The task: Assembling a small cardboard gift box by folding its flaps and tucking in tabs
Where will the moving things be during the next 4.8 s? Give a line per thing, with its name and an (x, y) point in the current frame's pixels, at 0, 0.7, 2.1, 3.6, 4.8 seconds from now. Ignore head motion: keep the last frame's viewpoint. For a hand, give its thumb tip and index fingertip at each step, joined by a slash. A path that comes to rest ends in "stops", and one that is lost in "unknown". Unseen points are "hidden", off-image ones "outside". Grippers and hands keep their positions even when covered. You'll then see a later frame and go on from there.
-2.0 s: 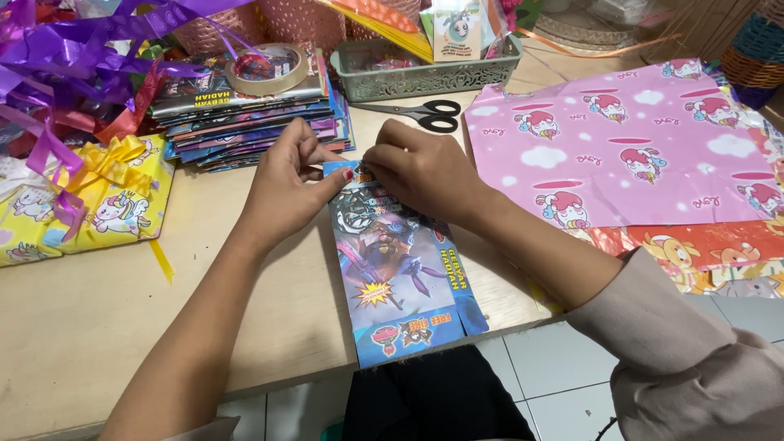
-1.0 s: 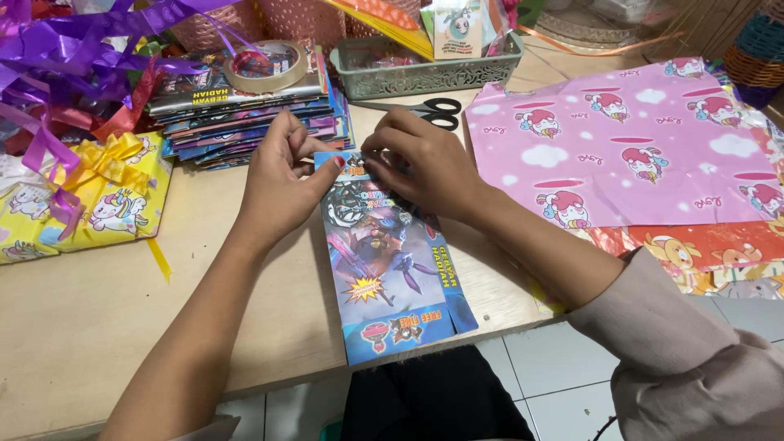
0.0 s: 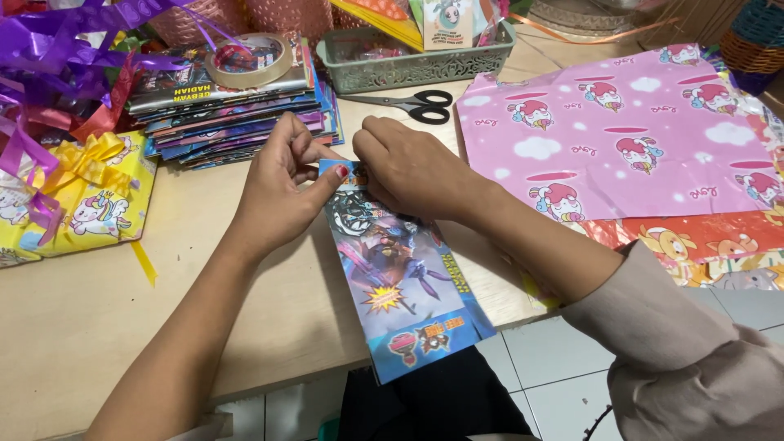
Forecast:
blue printed cardboard gift box: (402, 269) (380, 262) (379, 271) (366, 263) (366, 263)
left hand: (341, 167)/(304, 153) (333, 156)/(290, 140) (349, 167)/(311, 159) (358, 163)/(366, 143) (346, 157)/(335, 143)
right hand: (369, 164)/(369, 156) (357, 168)/(348, 140) (416, 81)/(419, 92) (365, 154)/(364, 168) (364, 122)/(356, 145)

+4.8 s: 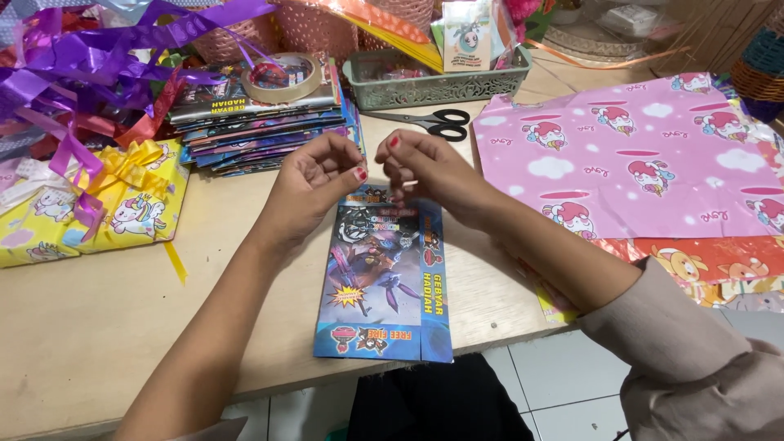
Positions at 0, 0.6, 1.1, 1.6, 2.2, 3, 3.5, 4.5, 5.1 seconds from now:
left hand: (369, 171)/(360, 158) (374, 189)/(369, 153) (364, 178)/(359, 153) (390, 200)/(364, 163) (391, 227)/(372, 174) (375, 203)/(356, 166) (202, 127)/(212, 117) (203, 180)/(171, 142) (283, 176)/(268, 165)
right hand: (387, 140)/(378, 161) (376, 185)/(362, 177) (392, 186)/(389, 194) (391, 176)/(407, 189) (412, 147)/(414, 143) (414, 144)/(434, 152) (406, 151)/(409, 146) (401, 174)/(394, 168) (398, 176)/(388, 166)

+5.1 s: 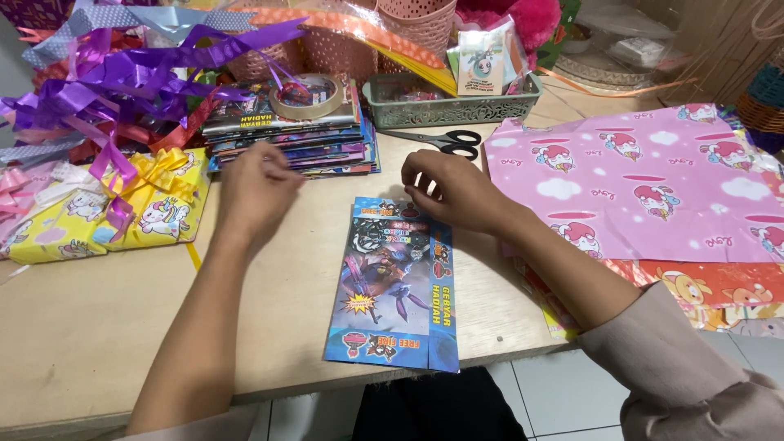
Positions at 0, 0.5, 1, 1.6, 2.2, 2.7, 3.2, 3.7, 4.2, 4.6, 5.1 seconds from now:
left hand: (304, 187)/(291, 175) (385, 188)/(370, 161) (381, 180)/(376, 157) (367, 176)/(377, 164) (386, 191)/(393, 179) (390, 194)/(387, 187) (382, 203)/(384, 168) (378, 207)/(360, 139) (366, 199)/(357, 129) (355, 191)/(350, 139) (383, 209)/(375, 171)
right hand: (413, 190)/(405, 181) (394, 194)/(392, 182) (390, 188)/(391, 184) (391, 190)/(410, 205) (400, 193)/(390, 188) (393, 197)/(381, 184) (394, 204)/(380, 192) (398, 205)/(393, 198) (395, 191)/(394, 191) (434, 140)/(431, 151) (474, 117)/(488, 133)

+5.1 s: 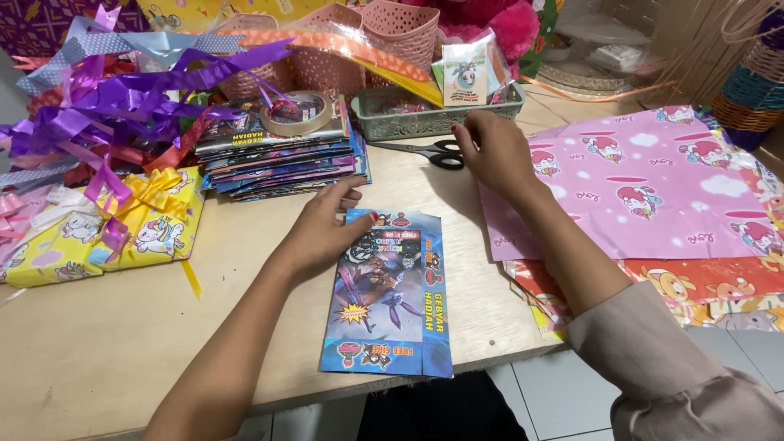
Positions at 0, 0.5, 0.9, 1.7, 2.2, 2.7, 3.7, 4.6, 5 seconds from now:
blue printed cardboard gift box: (388, 292) (389, 293) (388, 293) (367, 237) (357, 215) (359, 218) (348, 200) (370, 210) (372, 212)
left hand: (372, 220)/(363, 184) (388, 243)/(379, 207) (373, 231)/(365, 200) (313, 179)/(312, 160) (286, 155)/(283, 138) (286, 164)/(289, 150) (289, 227)/(249, 134) (327, 200)/(283, 160) (324, 213)/(326, 179)
right hand: (457, 127)/(471, 142) (465, 155)/(459, 152) (460, 157)/(456, 154) (429, 195)/(394, 152) (408, 194)/(374, 154) (392, 189)/(378, 158) (370, 243)/(402, 122) (405, 206)/(405, 135) (430, 179)/(397, 152)

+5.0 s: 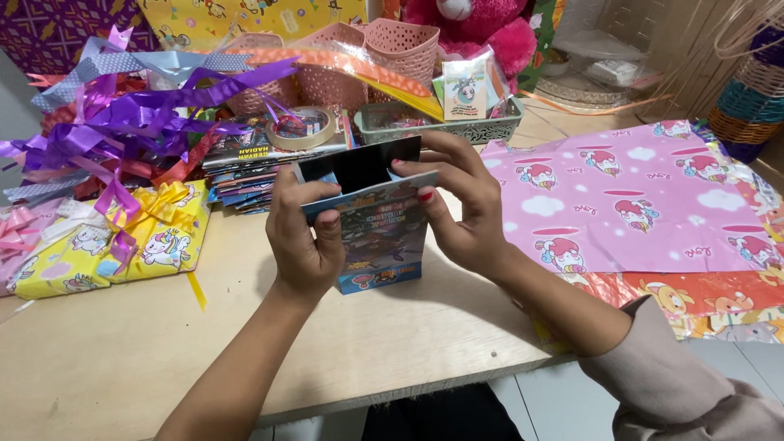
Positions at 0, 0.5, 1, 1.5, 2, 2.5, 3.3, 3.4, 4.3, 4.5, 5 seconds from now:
blue printed cardboard gift box: (372, 223) (377, 224) (376, 224) (373, 220) (380, 211) (390, 236) (387, 233) (386, 234) (290, 190) (284, 193) (282, 198)
left hand: (326, 223)/(329, 191) (333, 204)/(330, 190) (351, 201)/(340, 172) (334, 204)/(333, 179) (365, 219)/(352, 204) (368, 240)/(358, 231) (363, 221)/(370, 219) (362, 220)/(368, 220) (212, 160)/(225, 160) (206, 159)/(220, 163) (203, 147)/(211, 169)
right hand: (429, 191)/(397, 164) (424, 179)/(438, 158) (425, 172)/(411, 176) (416, 186)/(401, 165) (400, 207)/(414, 188) (400, 244)/(428, 214) (410, 209)/(414, 218) (411, 209)/(414, 220) (433, 166)/(406, 179) (396, 201)/(384, 196) (372, 237)/(368, 235)

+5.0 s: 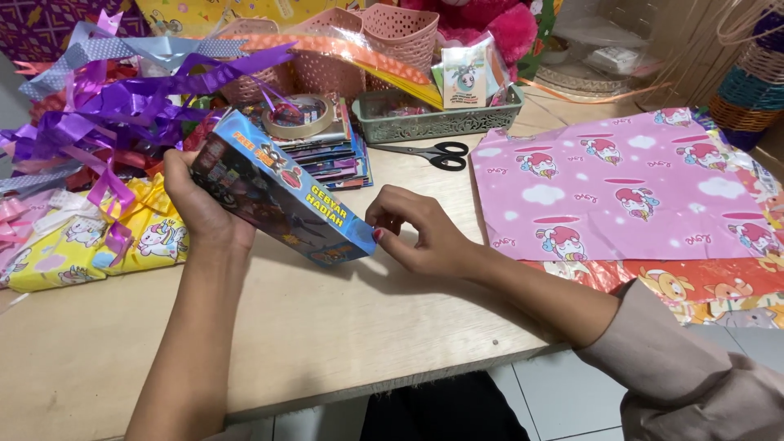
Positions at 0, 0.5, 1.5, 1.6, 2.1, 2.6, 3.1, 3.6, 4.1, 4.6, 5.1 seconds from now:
blue printed cardboard gift box: (282, 190) (269, 185) (303, 196) (306, 199) (311, 200) (313, 202) (315, 201) (336, 226) (355, 238) (348, 235) (355, 244)
left hand: (200, 137)/(209, 160) (233, 170)/(238, 169) (280, 184)/(274, 190) (288, 187)/(286, 186) (293, 188)/(291, 186) (296, 189)/(293, 187) (297, 190)/(296, 188) (349, 219)/(335, 219) (377, 235)/(355, 231) (353, 227)/(343, 225) (365, 238)/(356, 234)
right hand: (373, 228)/(370, 226) (386, 188)/(380, 184) (366, 117)/(372, 116) (374, 123)/(375, 119) (376, 117)/(378, 112) (372, 136)/(363, 136) (373, 143)/(371, 140) (368, 154)/(366, 151) (402, 221)/(394, 222) (385, 211)/(351, 194) (413, 237)/(388, 224)

